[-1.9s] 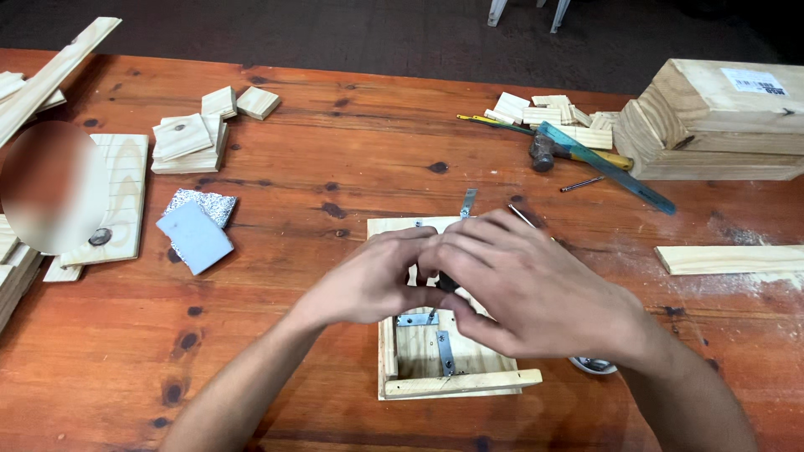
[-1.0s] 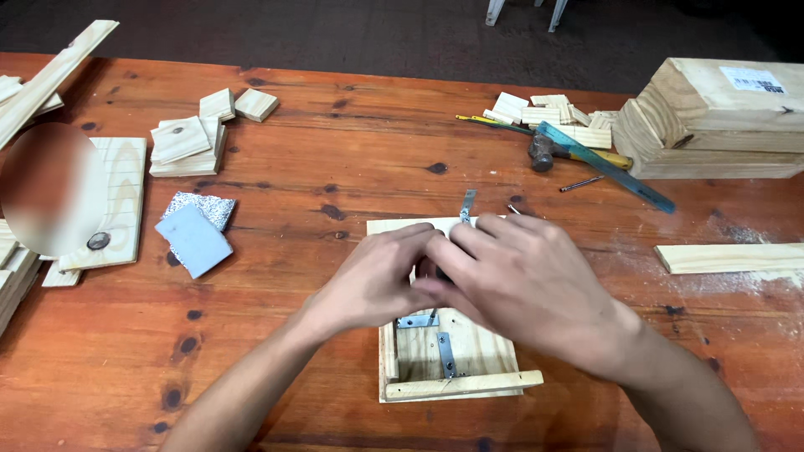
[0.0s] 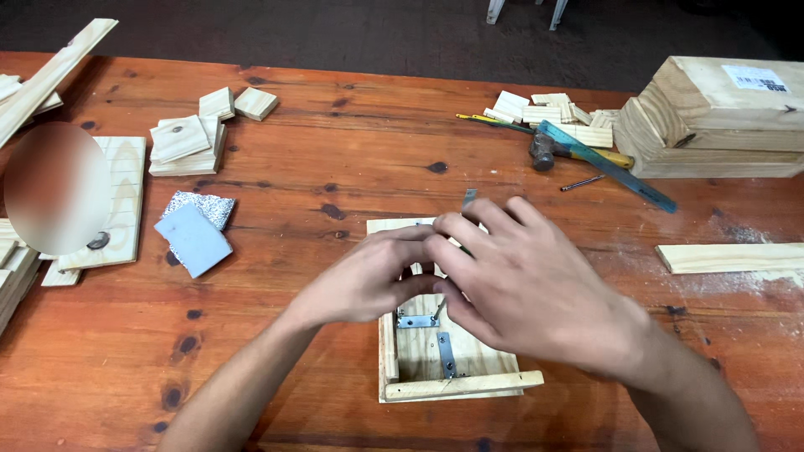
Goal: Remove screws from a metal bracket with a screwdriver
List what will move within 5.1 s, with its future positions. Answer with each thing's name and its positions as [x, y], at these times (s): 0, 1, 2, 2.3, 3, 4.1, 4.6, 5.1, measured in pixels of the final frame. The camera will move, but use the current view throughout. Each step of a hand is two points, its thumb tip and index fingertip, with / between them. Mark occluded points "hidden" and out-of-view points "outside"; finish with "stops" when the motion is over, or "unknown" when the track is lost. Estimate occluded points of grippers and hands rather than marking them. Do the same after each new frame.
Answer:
green and black screwdriver: [447, 294] [455, 284] [541, 259] [504, 276] [496, 290] [496, 290] [496, 290] [492, 283]
grooved wooden side panel with bracket: [388, 336] [388, 336] [388, 336] [388, 336] [388, 336] [400, 329] [384, 323] [370, 276]
left hand: [446, 286]/[456, 269] [453, 306]/[441, 275] [427, 315]/[432, 316] [448, 313]/[443, 308] [486, 320]/[474, 307] [399, 294]/[391, 303] [385, 310]/[387, 302] [364, 282]/[370, 250]
right hand: [443, 292]/[451, 261] [432, 277]/[469, 264] [564, 237]/[571, 231] [516, 274]/[531, 261] [491, 318]/[489, 314] [578, 338]/[579, 321] [493, 316]/[493, 300] [435, 312]/[435, 301]

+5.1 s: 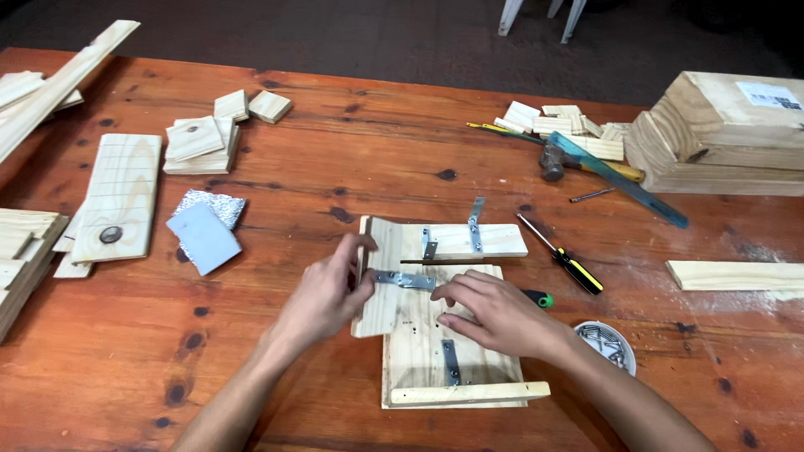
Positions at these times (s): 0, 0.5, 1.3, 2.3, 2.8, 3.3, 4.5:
green and black screwdriver: [502, 288] [464, 290] [479, 290] [493, 292] [493, 292] [506, 283] [486, 291]
grooved wooden side panel with bracket: [379, 277] [396, 231] [404, 214] [395, 215] stops
left hand: [372, 285]/[379, 252] [376, 215]/[386, 207] [394, 212]/[402, 202] [434, 321]/[437, 321] [442, 334]/[450, 345] [435, 311]/[443, 306] [458, 339]/[453, 335]
right hand: [442, 317]/[442, 306] [466, 308]/[474, 303] [487, 298]/[494, 294] [474, 396]/[465, 383] [471, 405]/[477, 366] [539, 302]/[530, 276] [470, 277]/[486, 258]

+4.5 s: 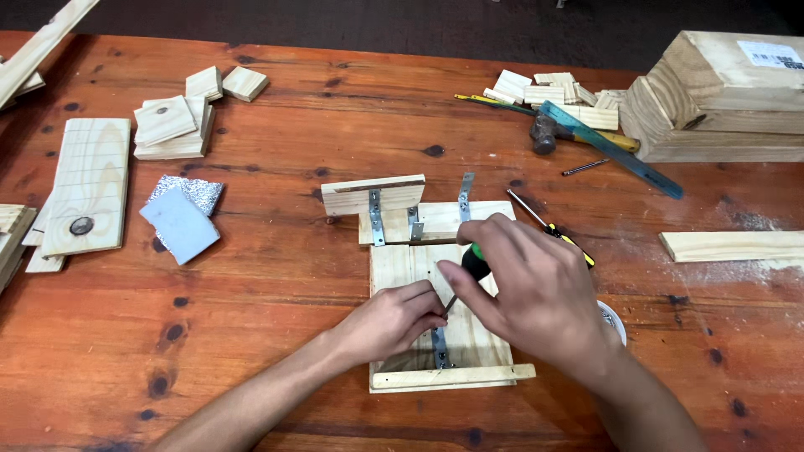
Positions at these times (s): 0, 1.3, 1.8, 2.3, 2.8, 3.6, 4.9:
green and black screwdriver: [469, 272] [462, 286] [459, 292] [462, 283] [475, 287] [466, 298] [460, 302]
left hand: [445, 321]/[440, 317] [462, 303]/[464, 299] [465, 310]/[474, 277] [463, 316]/[460, 313] [480, 314]/[453, 293] [462, 320]/[443, 297] [462, 319]/[452, 293]
right hand: [449, 259]/[466, 239] [471, 307]/[459, 257] [435, 300]/[455, 273] [453, 307]/[436, 246] [438, 288]/[508, 297] [426, 323]/[469, 281] [438, 324]/[432, 278]

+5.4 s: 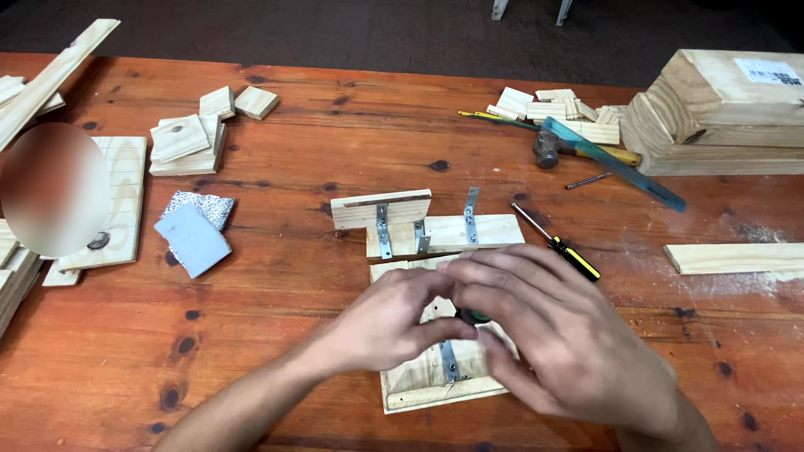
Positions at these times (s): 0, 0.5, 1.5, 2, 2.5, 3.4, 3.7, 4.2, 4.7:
green and black screwdriver: [471, 314] [483, 316] [494, 314] [490, 322] [511, 332] [498, 332] [498, 335] [487, 331] [493, 368]
left hand: [471, 332]/[470, 314] [463, 327]/[479, 285] [480, 329]/[466, 308] [466, 338]/[465, 306] [454, 336]/[440, 330] [455, 341]/[471, 344] [462, 359]/[473, 357] [484, 359]/[484, 358] [476, 370]/[468, 355]
right hand: [485, 327]/[457, 303] [508, 328]/[471, 298] [458, 285]/[478, 260] [462, 322]/[481, 302] [499, 315]/[516, 289] [473, 336]/[490, 313] [476, 338]/[491, 316] [478, 359]/[464, 312] [475, 353]/[491, 338]

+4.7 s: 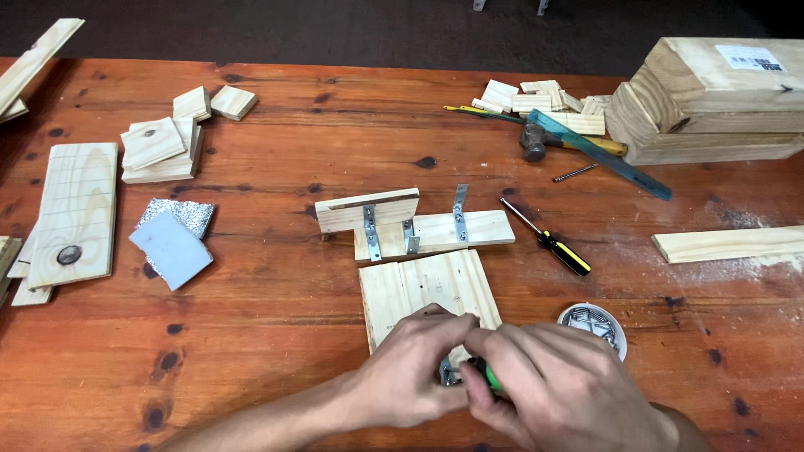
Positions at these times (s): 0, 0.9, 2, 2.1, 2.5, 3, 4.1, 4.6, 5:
green and black screwdriver: [486, 374] hidden [463, 362] [465, 363] [481, 360] [486, 361] [489, 369] [475, 363] [464, 358]
left hand: [470, 376]/[460, 361] [472, 348]/[457, 340] [471, 374]/[482, 353] [476, 377]/[483, 357] [458, 365]/[479, 351] [468, 373]/[462, 368] [468, 379]/[463, 369] [473, 378]/[465, 367] [467, 367]/[468, 351]
right hand: [467, 362]/[483, 344] [451, 334]/[461, 318] [456, 368]/[435, 323] [460, 380]/[432, 336] [447, 359]/[467, 326] [455, 347]/[465, 327] [461, 354]/[476, 333] [456, 357]/[465, 328] [424, 374]/[467, 318]

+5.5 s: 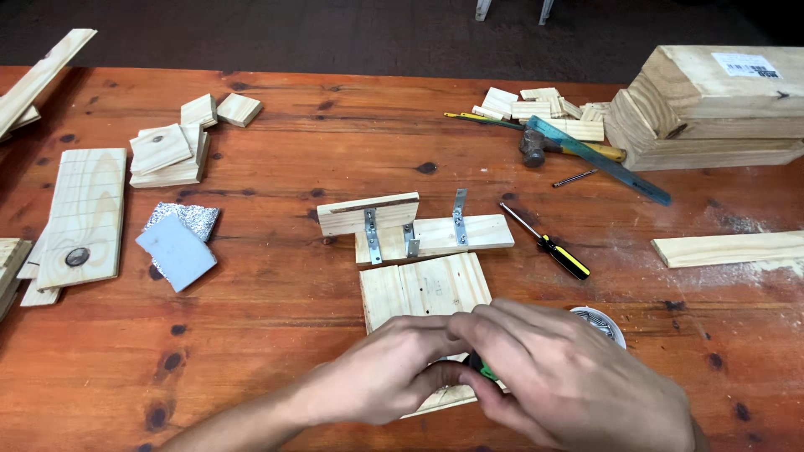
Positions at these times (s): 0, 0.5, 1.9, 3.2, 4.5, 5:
green and black screwdriver: [479, 367] [462, 366] [467, 350] [475, 354] hidden [527, 354]
left hand: [474, 376]/[491, 359] [462, 379]/[458, 367] [472, 352]/[469, 349] [473, 363]/[461, 343] [488, 384]/[454, 339] [440, 380]/[452, 377]
right hand: [465, 378]/[447, 332] [437, 350]/[473, 339] [491, 359]/[460, 340] [431, 353]/[485, 338] [478, 387]/[460, 341] [518, 363]/[538, 325]

